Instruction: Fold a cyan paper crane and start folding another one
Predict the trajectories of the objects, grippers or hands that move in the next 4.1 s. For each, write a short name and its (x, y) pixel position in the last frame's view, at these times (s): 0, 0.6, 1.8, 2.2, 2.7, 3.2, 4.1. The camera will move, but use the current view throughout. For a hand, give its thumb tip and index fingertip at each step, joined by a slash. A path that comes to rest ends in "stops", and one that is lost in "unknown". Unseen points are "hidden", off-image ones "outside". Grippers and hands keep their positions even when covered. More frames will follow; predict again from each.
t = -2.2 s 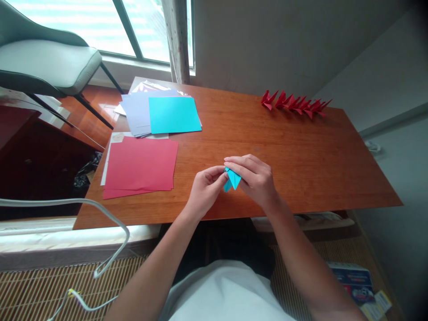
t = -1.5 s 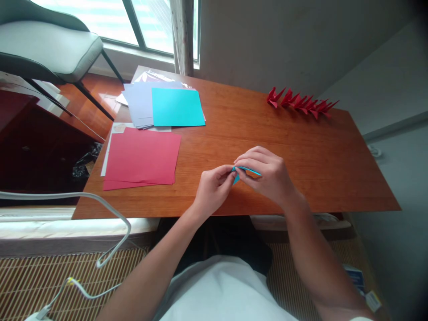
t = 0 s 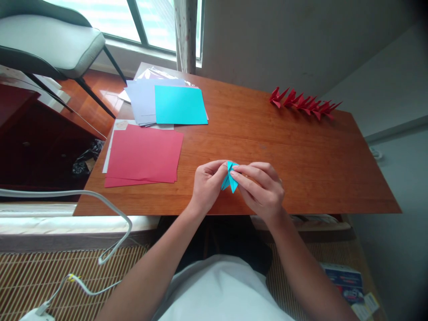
folded cyan origami paper: (230, 177) (233, 164) (226, 170) (229, 170) (228, 171) (238, 170) (236, 171)
left hand: (231, 162)/(238, 168) (240, 169)/(237, 170) (223, 158)/(232, 158) (231, 162)/(234, 160) (230, 160)/(234, 159) (238, 166)/(241, 165) (236, 166)/(240, 166)
right hand: (240, 179)/(229, 177) (244, 164)/(238, 163) (233, 181)/(224, 175) (242, 176)/(235, 171) (236, 178)/(226, 168) (242, 164)/(239, 163) (241, 164)/(237, 165)

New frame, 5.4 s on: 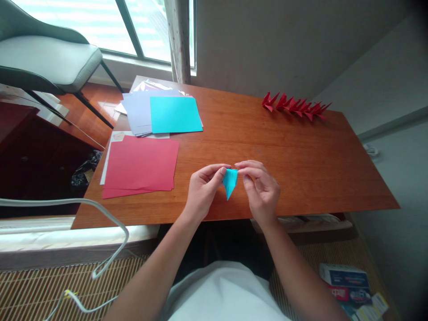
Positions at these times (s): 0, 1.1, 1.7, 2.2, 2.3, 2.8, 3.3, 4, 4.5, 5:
left hand: (228, 170)/(230, 168) (228, 171)/(235, 171) (233, 174)/(235, 170) (235, 175)/(237, 171) (234, 175)/(238, 170) (232, 175)/(237, 170) (232, 173)/(237, 170) (234, 176)/(239, 173) (235, 176)/(237, 174) (235, 178)/(236, 178)
right hand: (245, 176)/(239, 176) (240, 174)/(238, 170) (240, 172)/(238, 170) (239, 172)/(238, 167) (240, 171)/(240, 165) (239, 173)/(234, 167) (237, 175)/(229, 172) (239, 176)/(240, 175) (238, 175)/(239, 176) (237, 175)/(239, 180)

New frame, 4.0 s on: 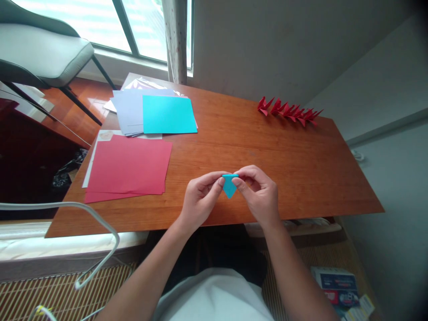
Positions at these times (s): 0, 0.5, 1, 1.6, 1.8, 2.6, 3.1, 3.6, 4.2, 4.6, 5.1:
folded cyan origami paper: (229, 185) (229, 187) (229, 189) (231, 194) (231, 191) (234, 176) (237, 181) (238, 189) (232, 181) (237, 188) (231, 174)
left hand: (228, 181)/(233, 177) (229, 180)/(231, 179) (229, 183)/(230, 183) (233, 187)/(232, 189) (234, 181)/(233, 186) (239, 184)/(235, 190) (239, 185)/(238, 187) (239, 190)/(236, 195) (234, 182)/(233, 187) (238, 188)/(235, 191) (234, 181)/(233, 182)
right hand: (233, 180)/(234, 180) (233, 179)/(233, 181) (231, 180)/(233, 185) (233, 182)/(236, 190) (236, 177)/(239, 185) (242, 169)/(239, 173) (243, 177)/(240, 178) (242, 176)/(240, 184) (238, 175)/(240, 187) (239, 178)/(237, 185) (245, 167)/(239, 170)

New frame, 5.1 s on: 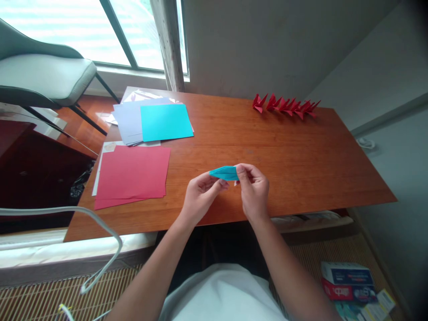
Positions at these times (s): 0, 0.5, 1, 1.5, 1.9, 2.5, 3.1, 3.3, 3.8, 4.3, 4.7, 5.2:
folded cyan origami paper: (225, 174) (223, 170) (229, 176) (236, 187) (235, 187) (223, 170) (219, 169) (219, 169) (222, 171) (225, 172) (228, 174) (231, 174)
left hand: (228, 181)/(228, 181) (229, 182)/(225, 179) (231, 186)/(230, 187) (235, 191)/(235, 195) (236, 192)/(233, 198) (226, 178)/(226, 178) (224, 178)/(227, 177) (225, 179)/(226, 178) (228, 181)/(228, 181) (226, 183)/(229, 180) (227, 182)/(228, 180) (229, 185)/(229, 180)
right hand: (238, 166)/(234, 170) (228, 179)/(226, 178) (229, 183)/(230, 183) (233, 179)/(234, 182) (236, 169)/(234, 177) (230, 179)/(229, 178) (225, 184)/(219, 177) (225, 182)/(222, 177) (227, 183)/(226, 177) (231, 179)/(227, 177) stops

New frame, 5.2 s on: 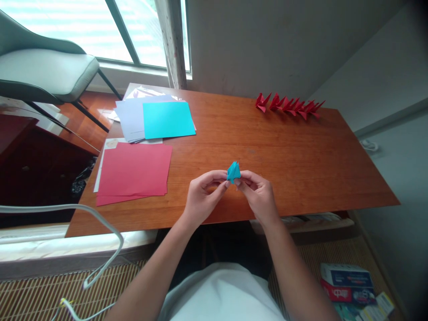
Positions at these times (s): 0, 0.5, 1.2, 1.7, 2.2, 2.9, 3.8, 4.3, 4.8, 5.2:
folded cyan origami paper: (233, 173) (231, 175) (233, 185) (237, 191) (242, 197) (238, 189) stops
left hand: (232, 185)/(231, 179) (232, 184)/(228, 182) (237, 192)/(237, 191) (241, 200)/(241, 201) (243, 204)/(242, 208) (240, 198)/(241, 199) (238, 195)/(240, 197) stops
right hand: (234, 180)/(231, 178) (230, 184)/(231, 186) (233, 188)/(234, 189) (246, 193)/(238, 192) (251, 192)/(245, 195) (243, 188)/(244, 190) (244, 189)/(244, 188) (243, 191)/(243, 191) (242, 190)/(244, 192) (240, 189)/(242, 186)

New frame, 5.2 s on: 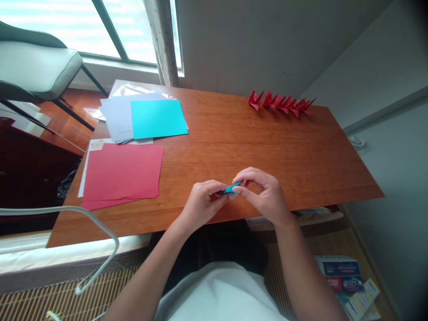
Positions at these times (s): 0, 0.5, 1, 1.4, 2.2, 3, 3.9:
folded cyan origami paper: (231, 189) (233, 191) (233, 184) (225, 174) (222, 178) (221, 174) (224, 173)
left hand: (230, 194)/(232, 199) (233, 194)/(231, 201) (235, 195)/(233, 197) (230, 186)/(227, 183) (223, 180)/(219, 190) (228, 184)/(224, 194) (222, 182)/(224, 191)
right hand: (233, 189)/(235, 186) (232, 185)/(234, 189) (235, 174)/(234, 179) (227, 180)/(227, 183) (224, 186)/(225, 186) (227, 178)/(229, 187) (232, 176)/(232, 186)

